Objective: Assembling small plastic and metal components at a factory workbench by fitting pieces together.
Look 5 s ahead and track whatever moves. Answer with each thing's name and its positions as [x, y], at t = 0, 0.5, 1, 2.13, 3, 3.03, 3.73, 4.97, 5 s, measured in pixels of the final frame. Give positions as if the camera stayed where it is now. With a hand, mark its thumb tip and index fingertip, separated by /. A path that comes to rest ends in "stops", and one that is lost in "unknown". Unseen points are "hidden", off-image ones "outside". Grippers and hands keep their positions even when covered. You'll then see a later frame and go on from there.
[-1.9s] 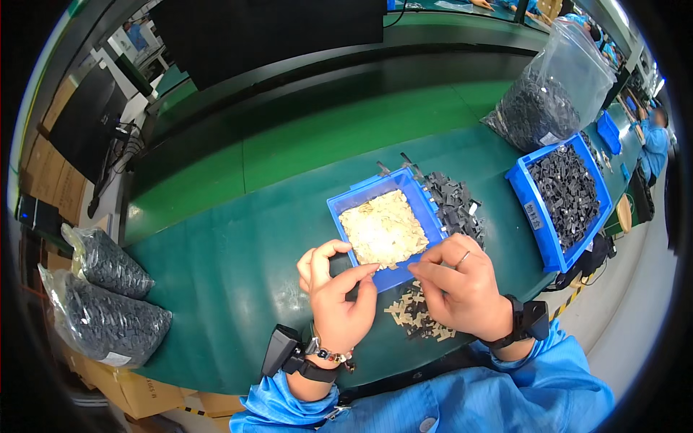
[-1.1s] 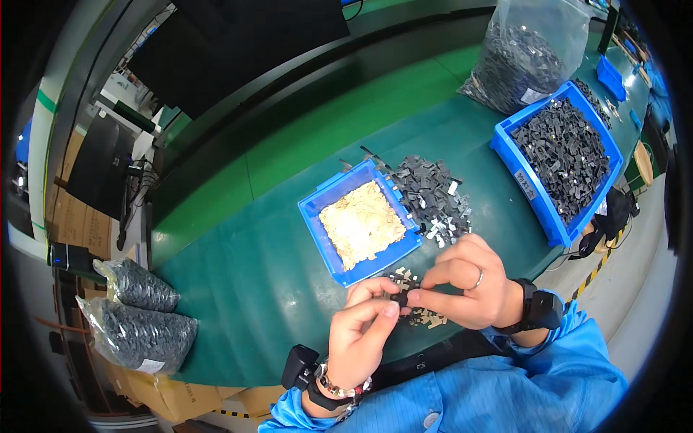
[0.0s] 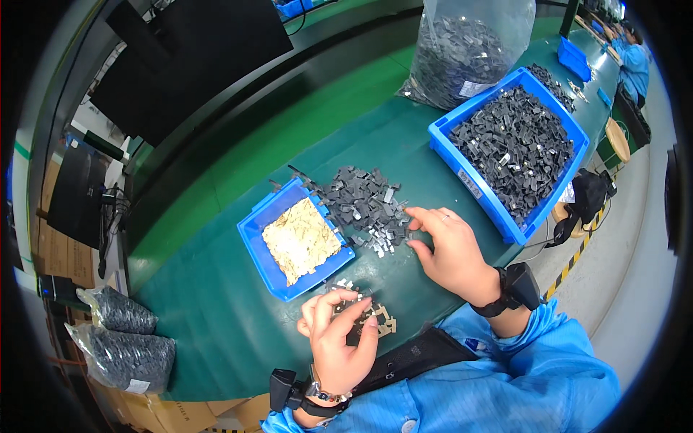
small black plastic housing: hidden hidden [383, 295] [367, 312] [367, 322] [367, 323] [365, 322] hidden hidden
black adhesive strip: hidden [414, 214] [389, 262] [386, 292] [375, 315] [375, 315] [371, 313] hidden hidden
left hand: [369, 321]/[367, 304] [385, 304]/[381, 287] [375, 308]/[372, 298] [367, 319]/[363, 311] [363, 319]/[352, 332] [362, 319]/[352, 332] [360, 322]/[352, 331] [351, 321]/[336, 332] [344, 324]/[328, 336]
right hand: [414, 243]/[409, 211] [414, 253]/[412, 218] [388, 304]/[384, 268] [373, 326]/[368, 293] [384, 327]/[380, 323] [383, 327]/[380, 323] [375, 324]/[376, 321] [466, 212]/[470, 195] [487, 178]/[491, 159]

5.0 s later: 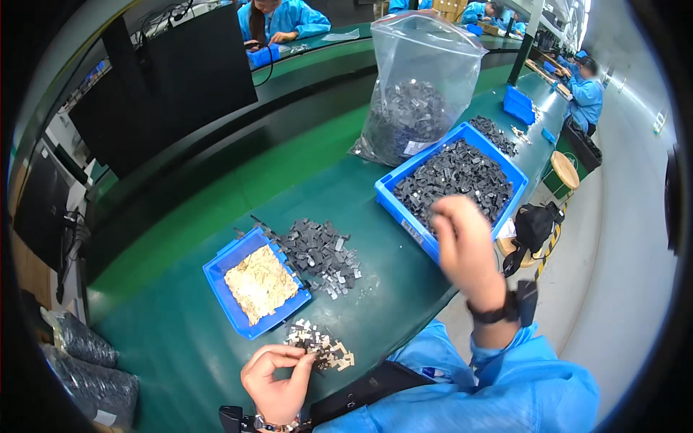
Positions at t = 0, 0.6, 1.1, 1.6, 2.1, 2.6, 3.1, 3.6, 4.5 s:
small black plastic housing: hidden [367, 263] hidden hidden hidden [323, 327] [324, 329] [334, 342] hidden
black adhesive strip: hidden hidden hidden [329, 280] [326, 307] [328, 319] [328, 320] [334, 331] hidden
left hand: [310, 355]/[296, 365] [331, 358]/[317, 364] [307, 345]/[309, 332] [295, 333]/[296, 322] [302, 330]/[301, 316] [310, 334]/[315, 320] [315, 337]/[317, 324] [327, 339]/[326, 336] [319, 335]/[299, 345]
right hand: [433, 224]/[436, 208] [376, 267]/[370, 260] [329, 314]/[328, 299] [333, 285]/[329, 285] [332, 314]/[332, 312] [330, 325]/[330, 323] [331, 330]/[332, 327] [346, 337]/[346, 328] [447, 223]/[449, 196]

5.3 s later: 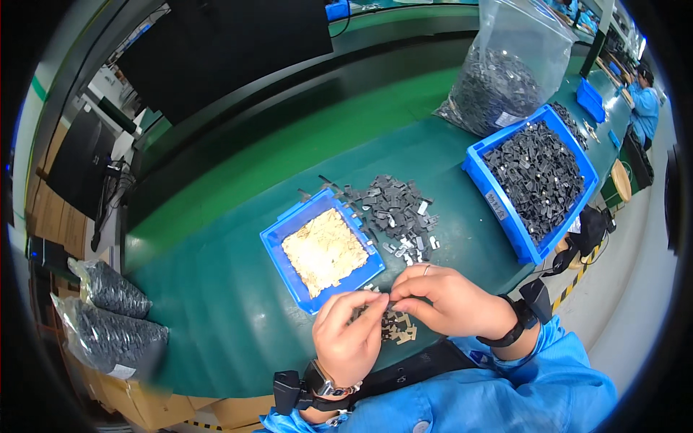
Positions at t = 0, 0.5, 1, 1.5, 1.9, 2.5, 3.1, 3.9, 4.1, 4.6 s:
small black plastic housing: [390, 302] [375, 302] [359, 301] [369, 301] [376, 299] [385, 300] [387, 299] [393, 313] [394, 314] [400, 326]
black adhesive strip: hidden [376, 240] [369, 290] [371, 291] [365, 292] [374, 294] [376, 293] [399, 306] [402, 307] hidden
left hand: [373, 308]/[381, 296] [341, 307]/[349, 303] [347, 307]/[350, 305] [357, 307]/[360, 305] [362, 307]/[368, 304] [372, 308]/[377, 306] [370, 311]/[378, 308] [380, 316]/[385, 314] [383, 316]/[389, 315] [395, 320]/[396, 315]
right hand: [397, 308]/[394, 299] [378, 248]/[381, 241] [369, 304]/[368, 299] [380, 305]/[377, 296] [387, 304]/[384, 295] [398, 306]/[394, 298] [399, 308]/[398, 300] [415, 326]/[406, 306] [400, 325]/[394, 315] [408, 338]/[405, 317]

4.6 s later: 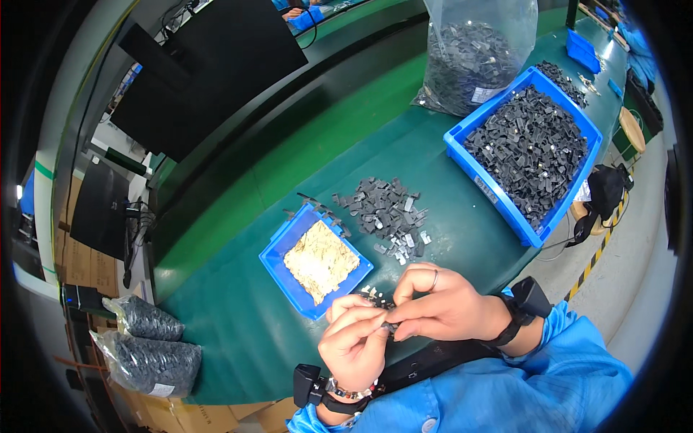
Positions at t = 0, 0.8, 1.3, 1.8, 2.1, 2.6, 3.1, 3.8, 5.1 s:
small black plastic housing: hidden hidden hidden [344, 306] [332, 299] [345, 303] [359, 305] [389, 336] hidden
black adhesive strip: hidden hidden hidden hidden [371, 225] [345, 297] [356, 297] [393, 321] hidden
left hand: [389, 320]/[388, 316] [362, 311]/[347, 325] [379, 313]/[371, 304] [339, 312]/[334, 305] [329, 305]/[323, 299] [338, 310]/[334, 310] [353, 311]/[349, 313] [389, 330]/[374, 341] [382, 310]/[371, 320]
right hand: [396, 338]/[390, 318] [444, 231]/[435, 216] [411, 267]/[403, 264] [368, 231]/[370, 226] [366, 228]/[367, 230] [357, 304]/[352, 301] [370, 305]/[368, 299] [393, 335]/[379, 318] [429, 196]/[425, 189]

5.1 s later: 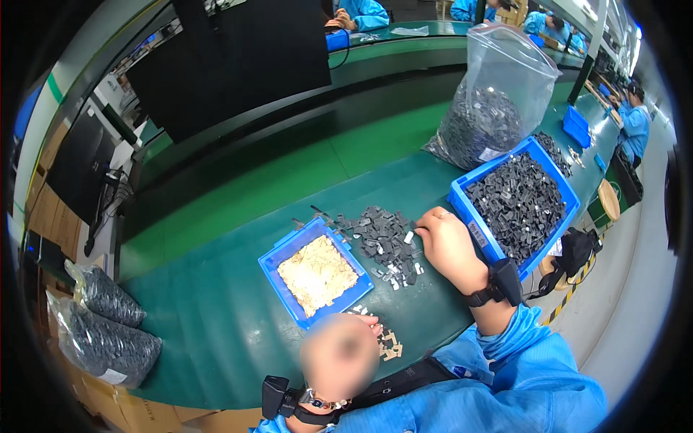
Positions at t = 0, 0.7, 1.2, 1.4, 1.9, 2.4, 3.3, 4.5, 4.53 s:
small black plastic housing: hidden [333, 305] [334, 302] [337, 301] [355, 305] [370, 304] [387, 298] stops
black adhesive strip: hidden [360, 235] [354, 269] [350, 286] [363, 297] [374, 296] [390, 291] [387, 296] [386, 296]
left hand: [374, 328]/[363, 336] [323, 314]/[322, 306] [326, 309]/[324, 302] [326, 311]/[324, 303] [345, 315]/[346, 306] [357, 314]/[360, 306] [375, 308]/[377, 301] stops
right hand: [421, 233]/[418, 226] [360, 238]/[360, 237] [364, 242]/[365, 245] [351, 295]/[351, 291] [366, 307]/[363, 302] [377, 304]/[376, 299] [392, 300]/[389, 296] [397, 304]/[395, 298] [399, 305]/[396, 298]

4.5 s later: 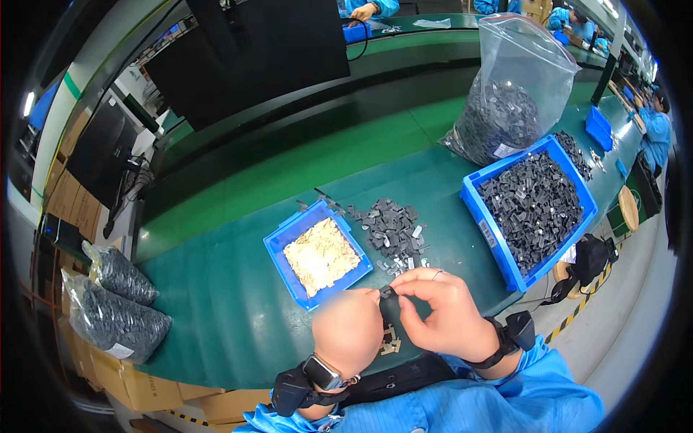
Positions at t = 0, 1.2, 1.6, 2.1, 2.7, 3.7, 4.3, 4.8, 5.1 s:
small black plastic housing: [387, 293] [360, 331] [355, 326] [358, 323] hidden hidden hidden hidden hidden
black adhesive strip: [389, 289] [364, 322] hidden hidden hidden hidden hidden hidden hidden
small black plastic housing: hidden hidden hidden hidden hidden [326, 296] [313, 284] [337, 282] [327, 283]
black adhesive strip: hidden hidden hidden hidden hidden hidden hidden [319, 203] [326, 230]
left hand: [373, 302]/[376, 294] [349, 323]/[352, 321] [342, 321]/[342, 319] [343, 320]/[348, 312] [321, 303]/[320, 298] [331, 306]/[313, 291] [308, 292]/[304, 284] [329, 289]/[329, 283] [318, 287]/[318, 280]
right hand: [401, 300]/[398, 292] [368, 320]/[365, 334] [362, 332]/[354, 317] [357, 334]/[354, 318] [436, 247]/[431, 237] [339, 294]/[333, 275] [326, 276]/[316, 260] [328, 206]/[326, 201] [316, 226]/[307, 216]

